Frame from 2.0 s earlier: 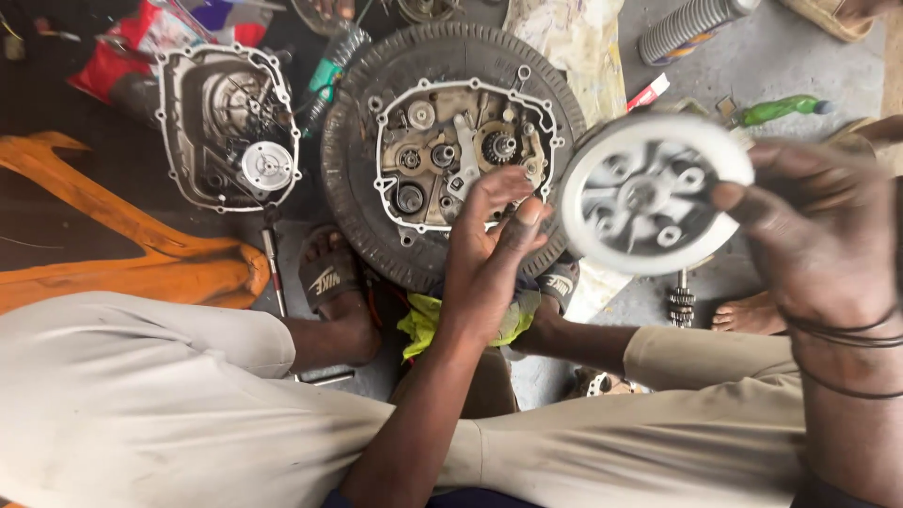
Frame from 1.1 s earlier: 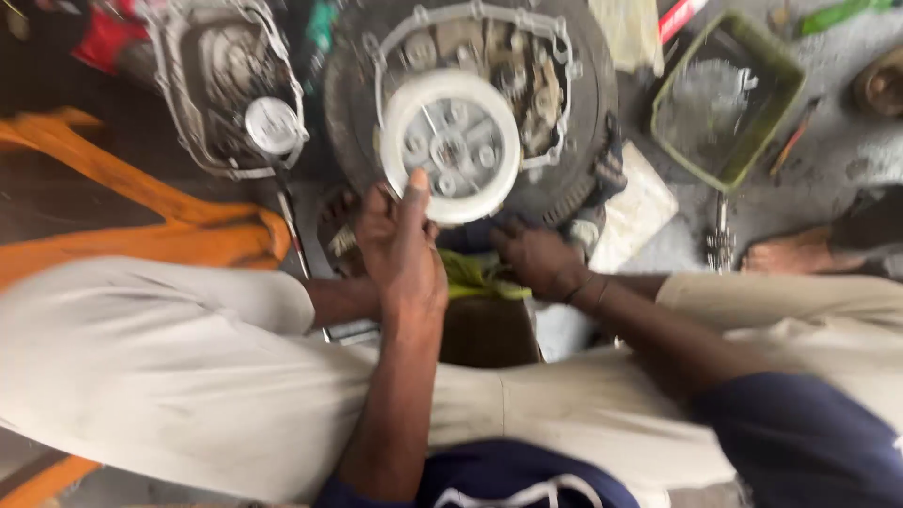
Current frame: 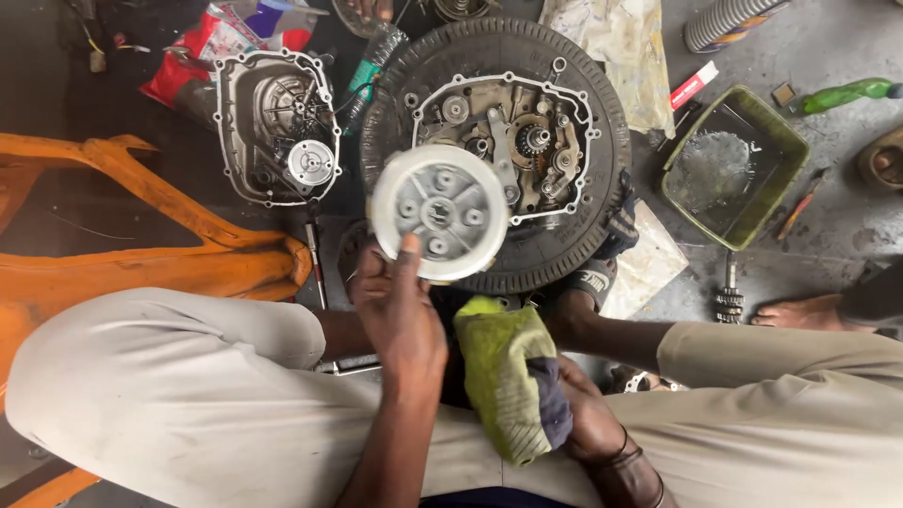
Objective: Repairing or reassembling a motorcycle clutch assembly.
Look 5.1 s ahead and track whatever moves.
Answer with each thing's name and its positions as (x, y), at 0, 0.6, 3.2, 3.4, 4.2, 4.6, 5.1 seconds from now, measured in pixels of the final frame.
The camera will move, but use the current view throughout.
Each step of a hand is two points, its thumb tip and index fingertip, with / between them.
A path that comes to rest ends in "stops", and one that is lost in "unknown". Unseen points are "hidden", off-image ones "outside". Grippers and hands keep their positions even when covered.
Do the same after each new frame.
silver clutch hub and plate assembly: (439, 213) (557, 277) (584, 376) (590, 374) (516, 349) (473, 312) (521, 300)
lime green and navy rag: (511, 378) (526, 371) hidden (516, 322) (539, 274) (491, 341) (491, 341)
left hand: (411, 244)/(407, 238) (518, 302)/(522, 284) (545, 380)/(561, 351) (545, 377)/(561, 338) (492, 363)/(491, 314) (456, 334)/(452, 305) (474, 350)/(451, 294)
right hand: (546, 373)/(525, 356) (529, 386)/(520, 377) unknown

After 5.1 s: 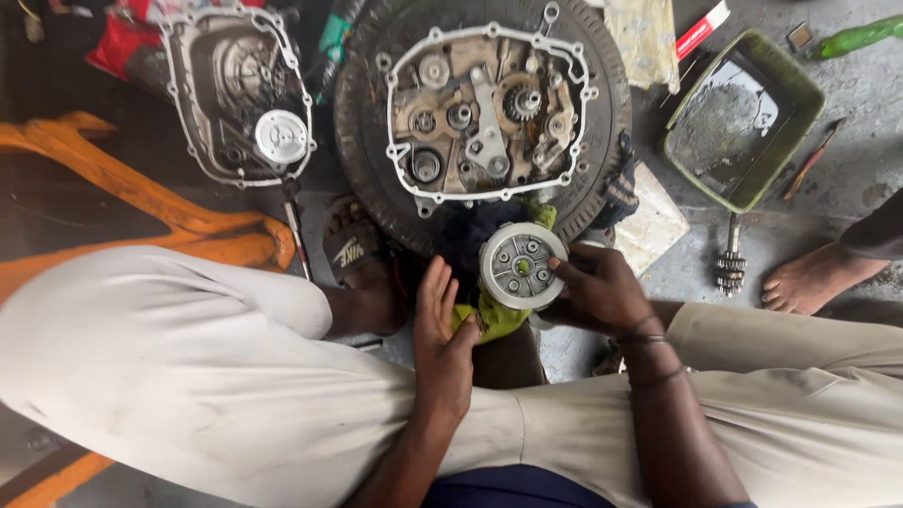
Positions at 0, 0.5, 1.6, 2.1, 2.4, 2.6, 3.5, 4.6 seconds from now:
silver clutch hub and plate assembly: (523, 265) (496, 236) (514, 290) stops
left hand: (479, 319)/(452, 263) (494, 318)/(479, 338) (503, 343)/(506, 313) (496, 269)/(491, 169) (483, 304)/(496, 215) (509, 305)/(530, 217) (563, 315)/(572, 263) (508, 230)/(469, 146)
right hand: (550, 263)/(546, 257) (515, 228)/(525, 221) outside outside outside outside outside outside

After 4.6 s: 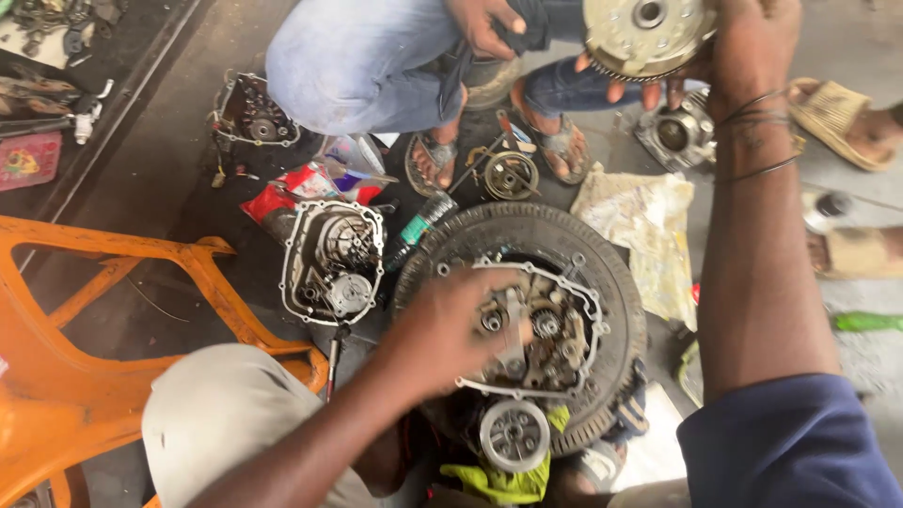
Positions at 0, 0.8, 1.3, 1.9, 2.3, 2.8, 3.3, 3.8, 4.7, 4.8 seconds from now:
brass-coloured clutch basket with gear: (648, 20) (515, 248) (524, 263) (519, 270) (517, 269) (499, 233) (487, 248) (485, 246) (519, 261) (531, 258)
left hand: (525, 334)/(510, 273) (489, 241)/(476, 217) (505, 257)/(492, 230) (508, 243)/(486, 257) (505, 242)/(491, 264) (430, 209)/(450, 235) (413, 225)/(432, 261) (410, 225)/(442, 243) (469, 231)/(479, 254) (493, 234)/(497, 254)
right hand: outside (557, 254)/(553, 237) (529, 274)/(558, 225) (516, 278)/(547, 234) (521, 277)/(550, 233) (572, 273)/(586, 238) (528, 308)/(532, 254) (524, 307)/(530, 257) (566, 273)/(577, 233) (591, 248)/(590, 226)

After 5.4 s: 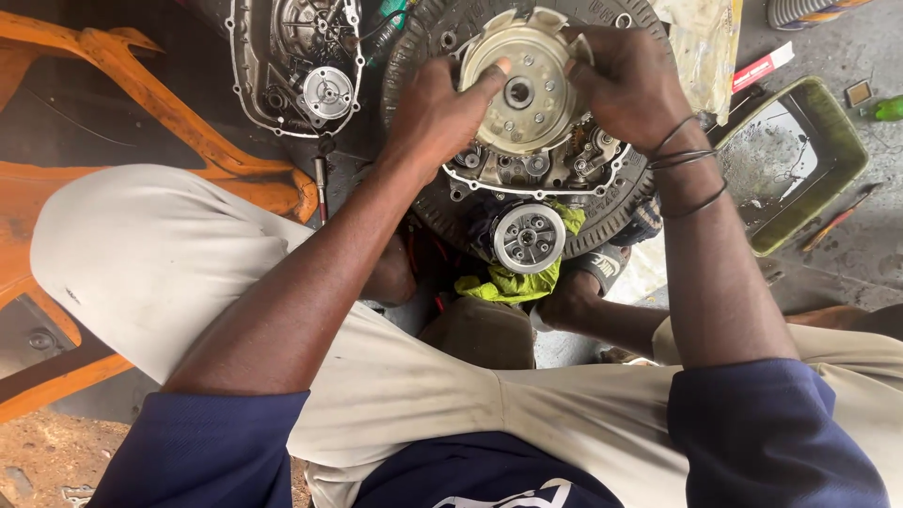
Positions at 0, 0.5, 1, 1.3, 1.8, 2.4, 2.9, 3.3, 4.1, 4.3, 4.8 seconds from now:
brass-coloured clutch basket with gear: (522, 85) (521, 95) (525, 103) (521, 102) (527, 60) outside (375, 4) (399, 15) (459, 45) (491, 73) (564, 254)
left hand: (502, 69)/(480, 86) (496, 79)/(461, 105) (507, 95)/(462, 118) (508, 96)/(469, 122) (516, 33)/(471, 31) outside outside outside (434, 21)/(395, 1) (465, 48)/(439, 41) (539, 215)/(510, 195)
right hand: (573, 64)/(552, 39) (571, 65)/(557, 50) (571, 68)/(556, 43) (570, 65)/(553, 42) (584, 23)/(570, 5) (530, 162)/(536, 161) (532, 159)/(531, 148) (571, 143)/(588, 140) (595, 74)/(603, 64) (620, 46)/(616, 33) (632, 60)/(633, 51)

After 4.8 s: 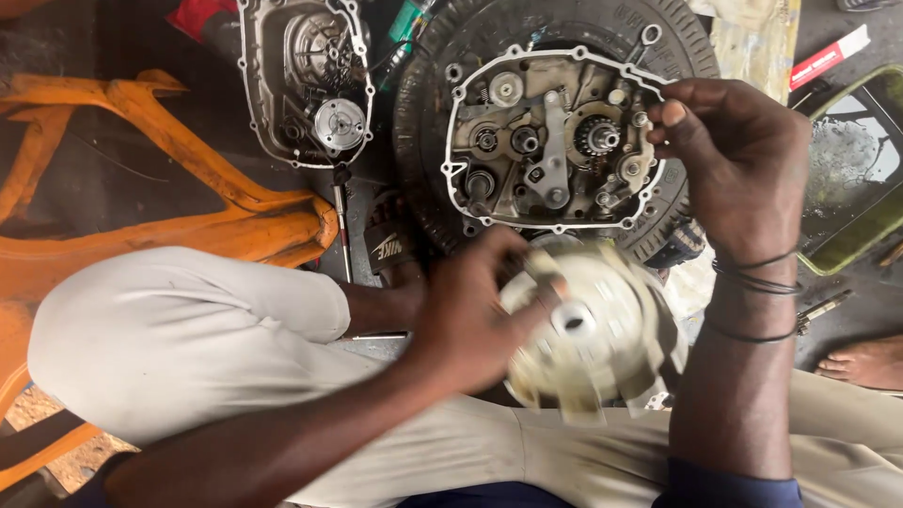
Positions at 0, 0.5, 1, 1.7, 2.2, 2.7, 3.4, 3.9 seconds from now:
brass-coloured clutch basket with gear: (588, 327) (574, 378) (580, 345) (518, 133) (513, 121) (520, 134) stops
left hand: (559, 284)/(528, 258) (557, 353)/(531, 307) (557, 315)/(529, 286) (491, 112)/(462, 103) (505, 123)/(464, 107) (509, 141)/(464, 128) (513, 146)/(466, 140) (509, 149)/(469, 135)
right hand: (665, 107)/(667, 93) (561, 189)/(569, 184) (563, 176)/(562, 172) (565, 138)/(558, 75) (540, 114)/(550, 97) (569, 101)/(571, 92) (560, 95)/(562, 88) (566, 101)/(569, 96)

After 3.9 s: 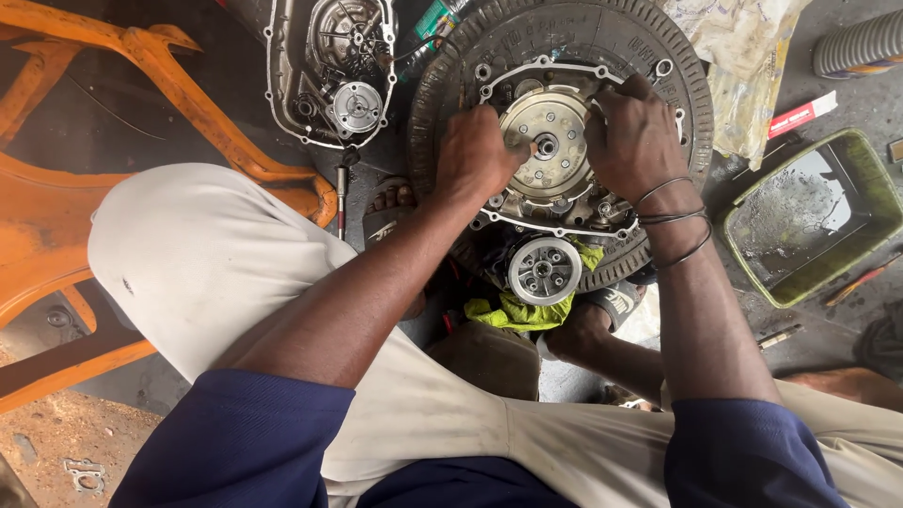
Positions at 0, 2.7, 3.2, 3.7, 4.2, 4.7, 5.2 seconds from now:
left hand: (533, 152)/(496, 135) (529, 367)/(542, 334) (559, 347)/(533, 311) (602, 360)/(580, 305) (588, 308)/(561, 279) (587, 320)/(572, 284) (554, 324)/(546, 298)
right hand: (594, 114)/(596, 111) (621, 173)/(644, 142) (517, 317)/(504, 305) (481, 311)/(483, 302) (519, 317)/(537, 304) (573, 195)/(581, 172) (569, 186)/(567, 193)

